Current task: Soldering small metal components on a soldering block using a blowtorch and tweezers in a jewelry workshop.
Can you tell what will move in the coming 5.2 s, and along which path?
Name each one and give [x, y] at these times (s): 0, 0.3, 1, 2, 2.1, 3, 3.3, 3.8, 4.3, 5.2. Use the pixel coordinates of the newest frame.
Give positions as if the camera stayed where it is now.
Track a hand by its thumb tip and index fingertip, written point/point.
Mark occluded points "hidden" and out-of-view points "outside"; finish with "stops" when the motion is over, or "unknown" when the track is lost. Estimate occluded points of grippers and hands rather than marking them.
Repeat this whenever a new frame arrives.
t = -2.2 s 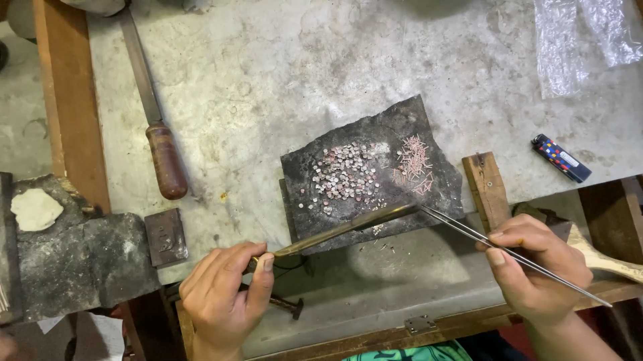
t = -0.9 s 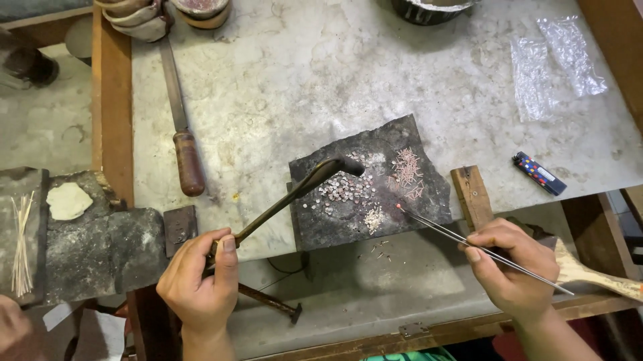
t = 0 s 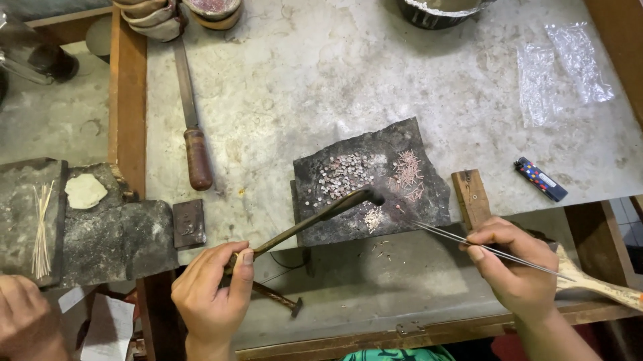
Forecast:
brass blowtorch: [299, 228] [296, 227] [293, 221] [310, 219] [311, 219] [290, 216] [302, 223] [315, 228] stops
long steel tweezers: [492, 251] [487, 245] [506, 256] [490, 258] [481, 260] [458, 242] [471, 247] [480, 253] [494, 248] [491, 248]
left hand: [248, 252]/[244, 247] [244, 252]/[242, 247] [240, 245]/[237, 241] [258, 241]/[244, 240] [261, 242]/[246, 239] [240, 240]/[231, 239] [253, 243]/[244, 242] [269, 244]/[257, 242] [270, 244]/[260, 239] [272, 243]/[264, 237]
right hand: [472, 248]/[472, 241] [468, 240]/[464, 237] [487, 252]/[489, 243] [465, 249]/[470, 243] [458, 252]/[462, 246] [439, 239]/[445, 232] [452, 241]/[457, 235] [459, 246]/[467, 240] [479, 241]/[484, 238] [475, 243]/[480, 239]

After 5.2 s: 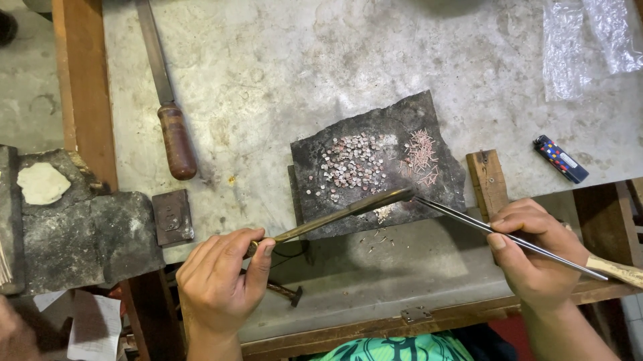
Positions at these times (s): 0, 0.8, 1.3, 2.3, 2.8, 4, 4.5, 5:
brass blowtorch: [323, 221] [294, 205] [282, 202] [310, 213] [303, 206] [302, 207] [300, 207] [307, 212]
long steel tweezers: [510, 238] [501, 230] [476, 213] [495, 225] [497, 225] [480, 238] [477, 238] [501, 243]
tiny metal disc: hidden hidden [384, 176] [399, 186] [399, 184] [395, 180] [395, 180] [409, 192]
left hand: [272, 243]/[262, 235] [237, 236]/[231, 230] [223, 238]/[219, 231] [256, 237]/[248, 232] [246, 236]/[239, 230] [248, 232]/[241, 229] [244, 235]/[238, 231] [252, 234]/[245, 232]
right hand: [493, 232]/[499, 227] [481, 225]/[490, 222] [461, 214]/[470, 204] [479, 223]/[486, 218] [480, 223]/[488, 218] [463, 239]/[475, 226] [460, 234]/[467, 226] [482, 241]/[490, 230]

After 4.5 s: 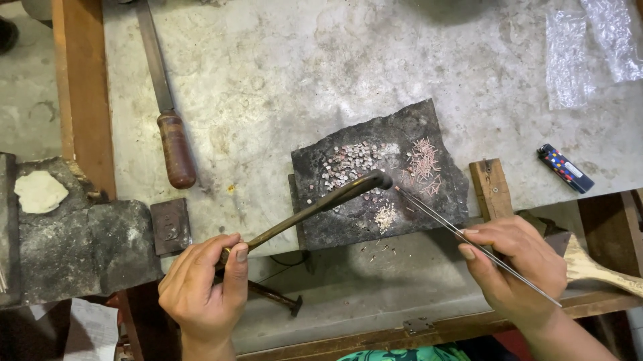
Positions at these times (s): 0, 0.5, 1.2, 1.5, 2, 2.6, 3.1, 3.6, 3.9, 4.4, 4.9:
brass blowtorch: [299, 217] [307, 221] [304, 220] [306, 222] [306, 222] [312, 223] [306, 223] [306, 223] [308, 223] [319, 228] [319, 228]
long steel tweezers: [480, 249] [505, 254] [506, 254] [503, 253] [500, 252] [500, 251] [504, 251] [505, 252] [506, 252] [512, 254] [513, 254]
tiny metal disc: [397, 189] [411, 200] [410, 201] [405, 207] stops
left hand: [243, 245]/[236, 241] [250, 244]/[244, 242] [247, 246]/[242, 241] [249, 246]/[243, 242] [249, 245]/[243, 243] [254, 246]/[247, 244] [247, 246]/[242, 242] [249, 245]/[243, 241] [251, 244]/[246, 242] [261, 248]/[254, 244] [263, 248]/[257, 244]
right hand: [463, 244]/[470, 236] [486, 251]/[494, 240] [488, 249]/[491, 241] [484, 250]/[489, 242] [483, 251]/[487, 239] [482, 251]/[489, 239] [487, 248]/[492, 239] [486, 251]/[491, 240] [487, 251]/[492, 240] [495, 251]/[500, 239] [492, 251]/[497, 241]

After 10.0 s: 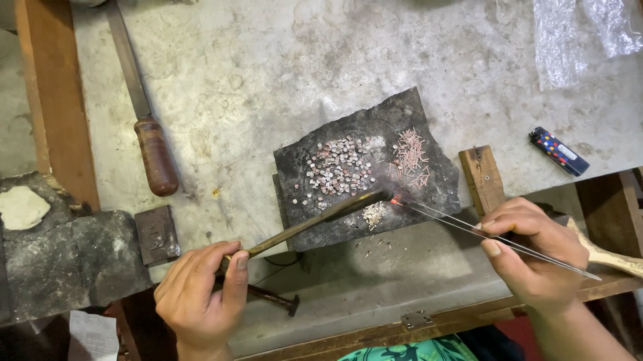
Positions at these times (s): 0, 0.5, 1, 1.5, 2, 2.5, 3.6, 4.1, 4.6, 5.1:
brass blowtorch: [299, 228] [291, 227] [306, 230] [308, 230] [308, 230] [295, 228] [308, 230] [245, 209] [245, 202] [263, 209]
left hand: [243, 252]/[238, 248] [233, 252]/[228, 247] [249, 252]/[243, 248] [250, 253]/[244, 249] [250, 253]/[243, 249] [236, 253]/[232, 248] [251, 252]/[244, 248] [182, 253]/[190, 247] [184, 250]/[189, 244] [202, 249]/[206, 246]
right hand: [485, 238]/[489, 228] [484, 237]/[489, 227] [487, 241]/[491, 229] [489, 241]/[491, 229] [489, 241]/[492, 229] [490, 241]/[492, 230] [489, 242]/[491, 229] [493, 241]/[494, 229] [484, 243]/[485, 234] [477, 245]/[478, 235]

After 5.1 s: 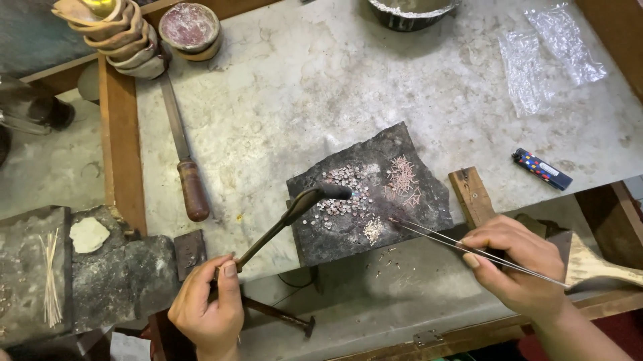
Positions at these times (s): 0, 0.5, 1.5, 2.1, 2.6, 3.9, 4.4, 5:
brass blowtorch: [277, 229] [295, 238] [294, 243] [289, 238] [290, 217] [293, 207] [275, 207] [278, 204]
long steel tweezers: [480, 253] [475, 251] [501, 262] [523, 251] [513, 252] [518, 246] [471, 221] [513, 232]
left hand: [227, 261]/[230, 260] [246, 270]/[243, 264] [245, 278]/[243, 268] [237, 275]/[236, 267] [242, 253]/[237, 247] [248, 242]/[253, 238] [140, 280]/[148, 276] [229, 244]/[229, 243]
right hand: [464, 253]/[465, 244] [466, 253]/[462, 245] [489, 262]/[488, 255] [492, 247]/[495, 240] [482, 243]/[485, 239] [495, 242]/[496, 236] [402, 208]/[405, 202] [487, 229]/[483, 224]

